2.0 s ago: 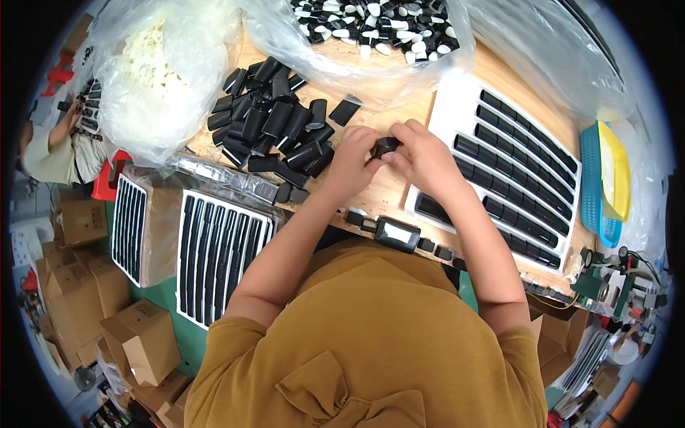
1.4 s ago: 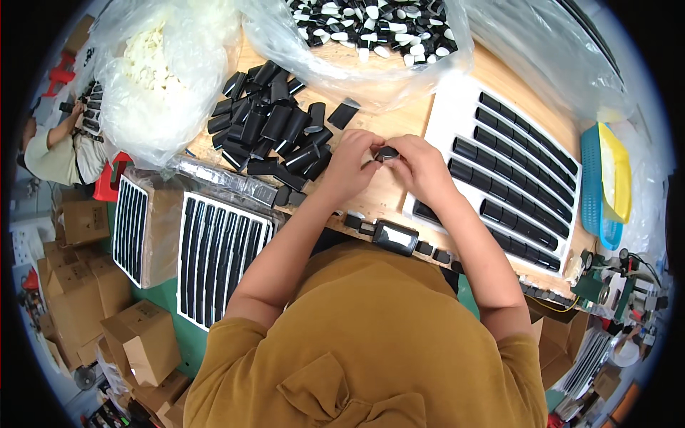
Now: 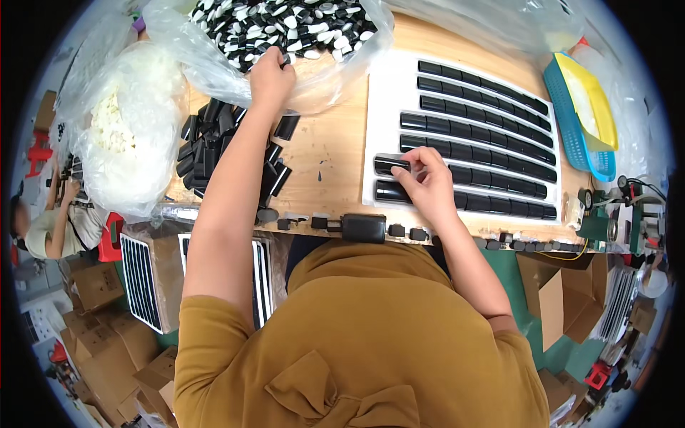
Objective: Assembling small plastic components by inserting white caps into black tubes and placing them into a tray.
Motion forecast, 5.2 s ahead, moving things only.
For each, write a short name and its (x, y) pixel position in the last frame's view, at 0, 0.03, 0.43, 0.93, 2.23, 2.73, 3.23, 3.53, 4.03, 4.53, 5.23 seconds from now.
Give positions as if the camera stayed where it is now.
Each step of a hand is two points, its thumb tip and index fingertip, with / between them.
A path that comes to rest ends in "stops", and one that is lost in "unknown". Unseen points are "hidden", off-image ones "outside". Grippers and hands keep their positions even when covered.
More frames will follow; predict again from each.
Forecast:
glossy black tube: (461, 174) (461, 174) (461, 173) (461, 172) (342, 164) (338, 169) (362, 151) (446, 168) (427, 165) stops
white-tipped black cap: (286, 60) (285, 61) (322, 120) (337, 154) (331, 171) hidden hidden hidden hidden hidden hidden
left hand: (287, 65)/(279, 57) (284, 66)/(275, 58) (320, 125)/(309, 112) (332, 162)/(328, 146) (336, 175)/(333, 159) (330, 167)/(331, 161) (318, 130)/(315, 128) (326, 57)/(336, 50) (334, 57)/(344, 46) (321, 60)/(328, 53) (333, 171)/(335, 156)
right hand: (398, 170)/(407, 161) (398, 170)/(407, 161) (414, 165)/(416, 149) (451, 176)/(475, 170) (353, 172)/(342, 157) (351, 176)/(340, 164) (366, 160)/(365, 143) (445, 170)/(456, 158) (436, 170)/(447, 166) (475, 180)/(488, 168) (482, 190)/(488, 169)

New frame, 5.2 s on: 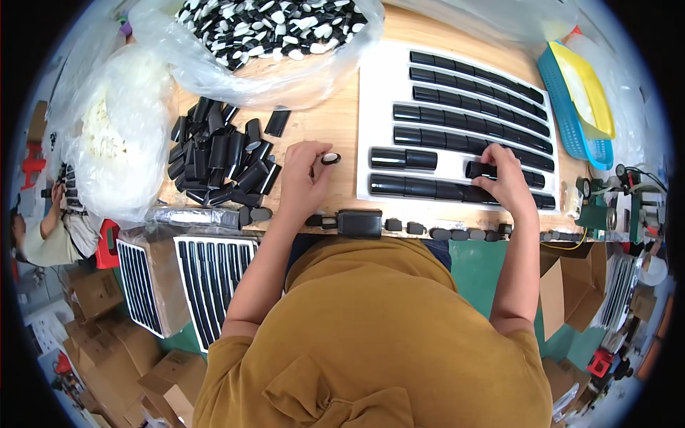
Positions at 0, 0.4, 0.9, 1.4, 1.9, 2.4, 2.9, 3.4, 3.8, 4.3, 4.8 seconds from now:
glossy black tube: (479, 170) (385, 156) (335, 159) (335, 165) (337, 163) (471, 155) (454, 162) stops
glossy black tube: (500, 177) (500, 177) (500, 177) (500, 177) (500, 177) (500, 177) (500, 177) (500, 177) (496, 173) (502, 176) (406, 143)
white-tipped black cap: hidden hidden hidden hidden hidden hidden (292, 51) (325, 127) (323, 150) (327, 154) (331, 154)
left hand: (329, 166)/(330, 150) (331, 169)/(330, 155) (333, 170)/(325, 145) (331, 175)/(325, 151) (332, 171)/(332, 157) (290, 54)/(300, 46) (288, 56)/(289, 42) (330, 137)/(323, 121) (338, 155)/(318, 147) (330, 162)/(321, 152) (333, 161)/(328, 150)
right hand: (481, 182)/(487, 160) (387, 168)/(391, 147) (340, 166)/(335, 153) (341, 175)/(336, 158) (343, 171)/(338, 157) (470, 152)/(486, 148) (462, 166)/(474, 171) (492, 169)/(503, 163) (497, 182)/(506, 167) (503, 186)/(510, 169) (409, 155)/(411, 139)

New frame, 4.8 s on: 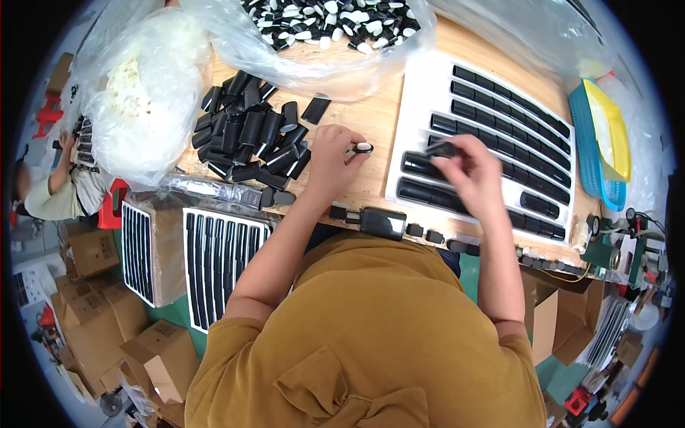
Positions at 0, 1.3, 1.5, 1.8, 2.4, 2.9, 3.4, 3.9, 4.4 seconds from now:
glossy black tube: (441, 149) (373, 144) (460, 132) (515, 186) (500, 187) stops
glossy black tube: (529, 201) (529, 201) (529, 201) (529, 201) (529, 201) (529, 201) (540, 195) (545, 191) (497, 173)
glossy black tube: (543, 208) (543, 208) (543, 208) (543, 208) (543, 208) (543, 208) (512, 179) (471, 148) (418, 116)
glossy black tube: (553, 212) (553, 212) (553, 212) (553, 212) (553, 212) hidden hidden hidden (429, 83)
white-tipped black cap: hidden hidden hidden hidden (356, 115) (359, 136) (357, 138) (357, 138) (359, 146)
left hand: (364, 154)/(361, 143) (359, 128)/(356, 124) (345, 48)/(354, 40) (361, 43)/(368, 39) (353, 120)/(353, 111) (357, 147)/(359, 130) (337, 140)/(340, 125) (344, 148)/(344, 129) (360, 152)/(359, 140)
right hand: (441, 161)/(445, 146) (375, 154)/(376, 139) (457, 138)/(473, 126) (514, 185)/(527, 187) (514, 190)/(527, 188) (515, 197)/(564, 194) (529, 194)/(554, 183) (533, 188)/(559, 182) (410, 125)/(422, 85)

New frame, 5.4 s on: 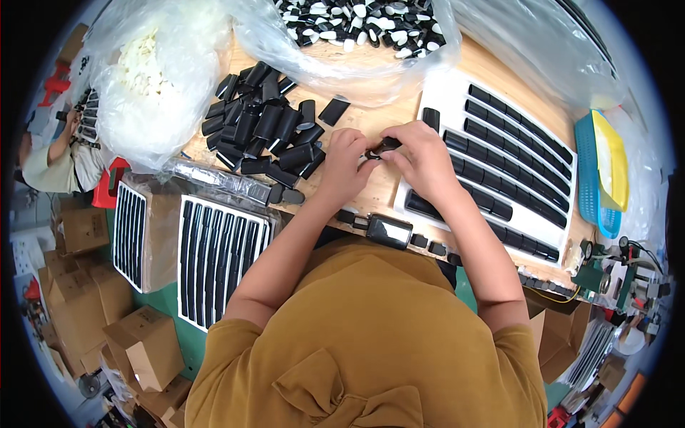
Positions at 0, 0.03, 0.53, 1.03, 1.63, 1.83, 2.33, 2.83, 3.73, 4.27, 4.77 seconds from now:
glossy black tube: (386, 146) (386, 146) (376, 151) (510, 165) (529, 209) (529, 212) (528, 210) (506, 175) (381, 172) (537, 208) (524, 214)
white-tipped black cap: hidden hidden hidden hidden hidden hidden (346, 67) (320, 126) (382, 104) (358, 135) (353, 140)
left hand: (374, 162)/(374, 146) (374, 162)/(374, 146) (361, 149)/(366, 129) (356, 46)/(364, 38) (349, 45)/(351, 43) (348, 47)/(355, 42) (343, 60)/(346, 60) (314, 113)/(325, 109) (383, 102)/(383, 99) (362, 133)/(357, 123) (357, 143)/(356, 132)
right hand: (390, 155)/(387, 135) (388, 156)/(385, 138) (381, 160)/(373, 144) (498, 173)/(510, 162) (528, 206)/(533, 216) (528, 213)/(534, 216) (508, 210)/(531, 214) (474, 183)/(499, 166) (374, 177)/(371, 165) (529, 210)/(537, 213) (520, 209)/(533, 212)

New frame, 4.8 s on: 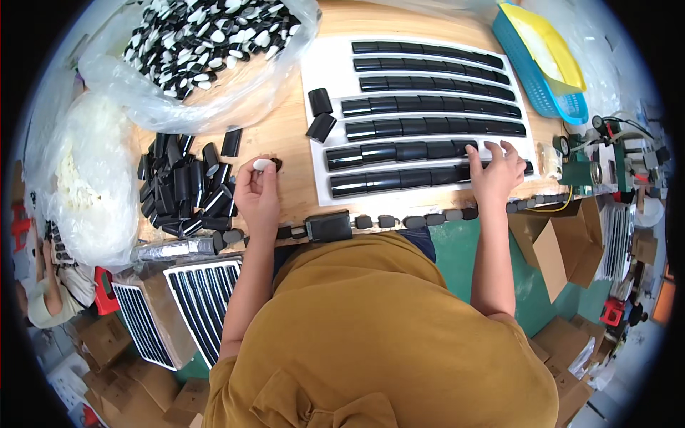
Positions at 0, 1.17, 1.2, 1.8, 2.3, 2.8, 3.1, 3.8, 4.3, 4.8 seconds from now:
glossy black tube: (321, 127) (285, 171) (285, 173) hidden hidden (292, 154) (299, 175) (312, 193) (294, 183) (293, 184)
white-tipped black cap: (267, 165) (289, 177) (288, 177) hidden hidden hidden hidden hidden hidden hidden
left hand: (271, 166)/(266, 156) (296, 180)/(284, 167) (296, 180)/(284, 167) (270, 119)/(277, 109) (276, 124)/(298, 105) (284, 172)/(280, 152) (292, 180)/(291, 158) (303, 199)/(302, 176) (249, 166)/(250, 150) (305, 145)/(298, 120)
right hand: (472, 149)/(488, 146) (302, 171)/(285, 155) (302, 172)/(283, 158) (302, 179)/(287, 171) (301, 177)/(294, 174) (313, 152)/(308, 141) (322, 171)/(313, 157) (333, 189)/(323, 172) (306, 180)/(302, 163) (285, 199)/(275, 180)

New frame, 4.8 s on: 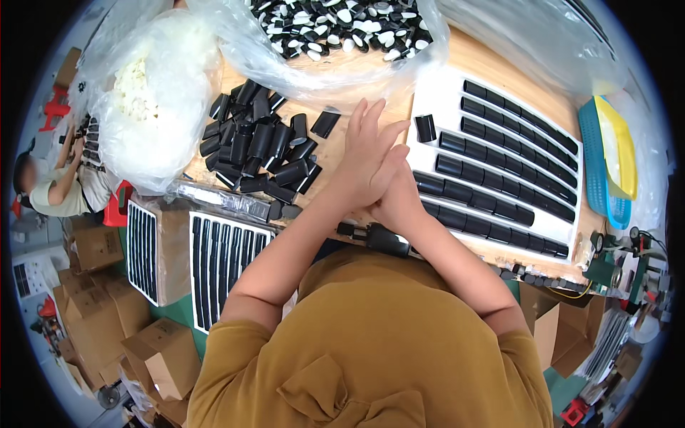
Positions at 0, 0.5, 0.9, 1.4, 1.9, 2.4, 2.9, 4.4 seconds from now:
glossy black tube: (382, 179) (376, 180) (555, 200) (544, 213) (544, 217) stops
glossy black tube: (426, 128) (426, 128) (426, 128) (426, 128) (426, 128) (427, 124) (375, 155) (519, 153)
white-tipped black cap: hidden hidden hidden (330, 54) (356, 147) (365, 158) (367, 165) hidden
left hand: (401, 150)/(401, 125) (390, 118)/(392, 107) (324, 38)/(311, 33) (327, 52)/(321, 46) (355, 147)/(357, 140) (362, 167)/(365, 154) (369, 171)/(365, 147) (396, 50)/(408, 35)
right hand: (359, 191)/(357, 170) (372, 189)/(372, 170) (556, 195)/(564, 198) (548, 209)/(554, 219) (535, 182)/(541, 182) (421, 132)/(434, 116) (376, 163)/(383, 143) (513, 158)/(528, 149)

